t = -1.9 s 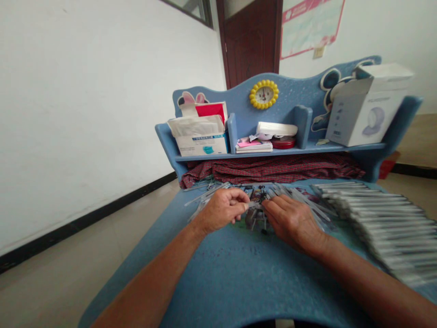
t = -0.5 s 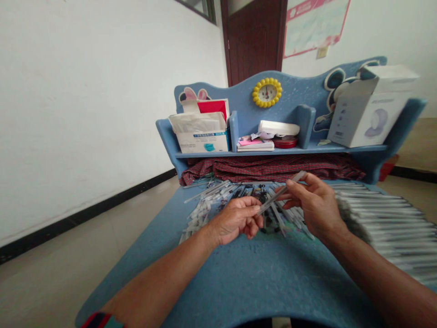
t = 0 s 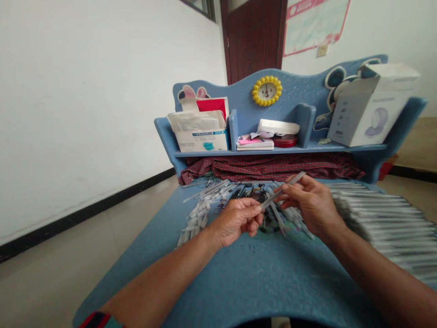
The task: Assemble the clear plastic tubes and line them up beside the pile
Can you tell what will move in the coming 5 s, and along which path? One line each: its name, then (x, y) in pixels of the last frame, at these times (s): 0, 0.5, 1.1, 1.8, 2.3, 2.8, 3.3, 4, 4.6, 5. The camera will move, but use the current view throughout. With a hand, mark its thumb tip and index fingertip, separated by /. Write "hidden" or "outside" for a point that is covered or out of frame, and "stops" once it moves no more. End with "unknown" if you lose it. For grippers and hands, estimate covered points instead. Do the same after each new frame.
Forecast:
clear plastic pen tube: (283, 191) (282, 191) (283, 192) (290, 191) hidden hidden hidden (263, 207) stops
left hand: (264, 209)/(262, 213) (262, 207)/(259, 213) (265, 207)/(262, 216) (264, 232)/(266, 233) (256, 206)/(253, 201) (260, 206)/(256, 202) (260, 209)/(257, 206) (257, 209)/(254, 204) (257, 210)/(254, 205) (257, 208)/(254, 200)
right hand: (283, 185)/(288, 184) (282, 187)/(287, 187) (281, 188)/(285, 189) (286, 183)/(286, 180) (275, 204)/(271, 201) (274, 208)/(268, 206) (272, 210)/(271, 211) (271, 212)/(264, 207) (271, 211)/(270, 215) (271, 211)/(269, 214)

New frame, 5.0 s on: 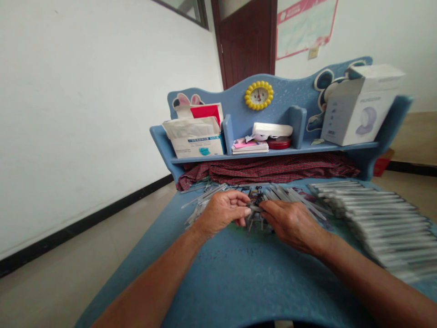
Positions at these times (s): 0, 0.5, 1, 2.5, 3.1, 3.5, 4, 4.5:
clear plastic pen tube: (257, 210) (256, 210) (257, 213) (257, 214) (256, 214) (256, 216) (256, 218) (257, 220)
left hand: (253, 212)/(250, 204) (253, 214)/(250, 208) (254, 212)/(250, 209) (253, 210)/(247, 219) (252, 209)/(244, 221) (251, 215)/(248, 216) stops
right hand: (267, 214)/(265, 217) (267, 215)/(264, 218) (265, 217)/(265, 220) (266, 218)/(264, 221) (265, 218)/(264, 222) (264, 219)/(264, 222) (259, 221)/(258, 228) (257, 221)/(262, 230)

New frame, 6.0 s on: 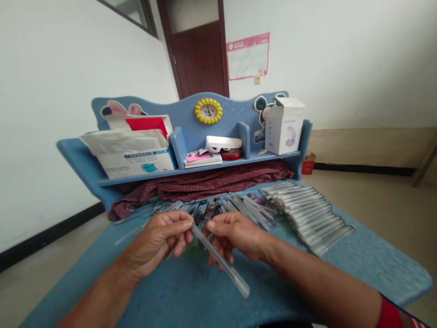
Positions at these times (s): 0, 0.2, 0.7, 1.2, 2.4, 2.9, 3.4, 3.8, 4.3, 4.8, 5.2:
clear plastic pen tube: (220, 260) (215, 254) (246, 254) (319, 237) hidden hidden hidden hidden hidden hidden hidden
left hand: (195, 223)/(195, 228) (193, 219)/(188, 223) (204, 221)/(204, 229) (213, 230)/(207, 243) (209, 234)/(205, 244) (211, 237)/(206, 245) (184, 225)/(181, 233) (158, 246)/(155, 250) (158, 249)/(157, 254) (173, 240)/(170, 245) (157, 231)/(157, 238)
right hand: (206, 225)/(204, 242) (209, 236)/(198, 225) (251, 238)/(245, 241) (332, 222)/(323, 224) unknown

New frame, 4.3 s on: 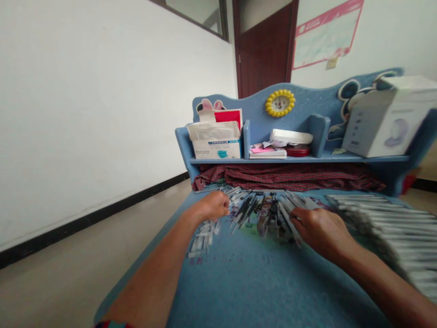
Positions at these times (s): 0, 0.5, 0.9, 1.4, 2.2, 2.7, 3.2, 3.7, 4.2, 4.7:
clear plastic pen tube: hidden hidden hidden (269, 209) (286, 199) (299, 195) (320, 186) (321, 188) (299, 201) (294, 208)
left hand: (229, 214)/(228, 217) (240, 211)/(238, 214) (228, 200)/(228, 205) (249, 205)/(248, 201) (265, 212)/(262, 210) (260, 228)/(259, 233) (261, 221)/(260, 226) (267, 225)/(263, 229) (279, 214)/(273, 216) (289, 205)/(284, 215)
right hand: (296, 218)/(299, 226) (295, 221)/(301, 229) (301, 224)/(303, 231) (284, 223)/(284, 228) (289, 215)/(286, 216) (296, 203)/(297, 206) (311, 190)/(313, 195) (313, 190)/(316, 195) (294, 205)/(295, 209) (296, 204)/(294, 218)

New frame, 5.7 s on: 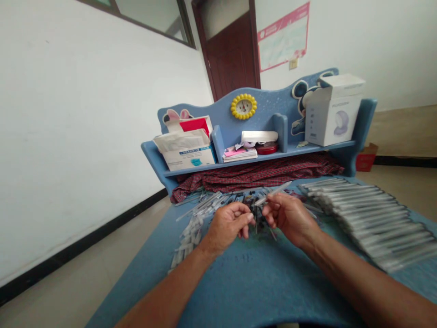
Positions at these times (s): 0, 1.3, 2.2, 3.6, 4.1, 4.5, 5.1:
clear plastic pen tube: (272, 193) (268, 199) (270, 201) (269, 202) (270, 201) (269, 201) (272, 205)
left hand: (254, 216)/(251, 217) (253, 220)/(250, 220) (252, 220)/(251, 223) (252, 213)/(250, 223) (251, 214)/(250, 225) (251, 212)/(251, 225) (253, 227)/(250, 230)
right hand: (267, 197)/(270, 205) (260, 204)/(263, 213) (261, 204)/(266, 212) (259, 203)/(263, 212) (258, 204)/(263, 212) (258, 205)/(264, 216) (260, 210)/(265, 220)

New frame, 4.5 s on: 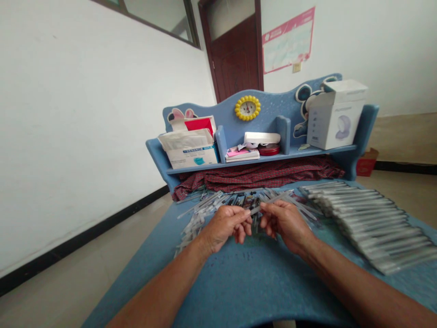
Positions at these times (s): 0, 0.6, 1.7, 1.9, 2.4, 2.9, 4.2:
clear plastic pen tube: (271, 201) (273, 205) (271, 205) (272, 205) (268, 207) (265, 208) (245, 224)
left hand: (253, 211)/(252, 224) (254, 226)/(251, 228) (256, 227)/(250, 229) (257, 229)/(252, 231) (200, 232)/(198, 230) (202, 238)/(205, 236) (229, 209)/(229, 209)
right hand: (260, 204)/(266, 215) (261, 209)/(266, 220) (260, 213)/(267, 223) (260, 213)/(268, 223) (255, 215)/(264, 228) (254, 217)/(261, 231) (255, 233)/(248, 228)

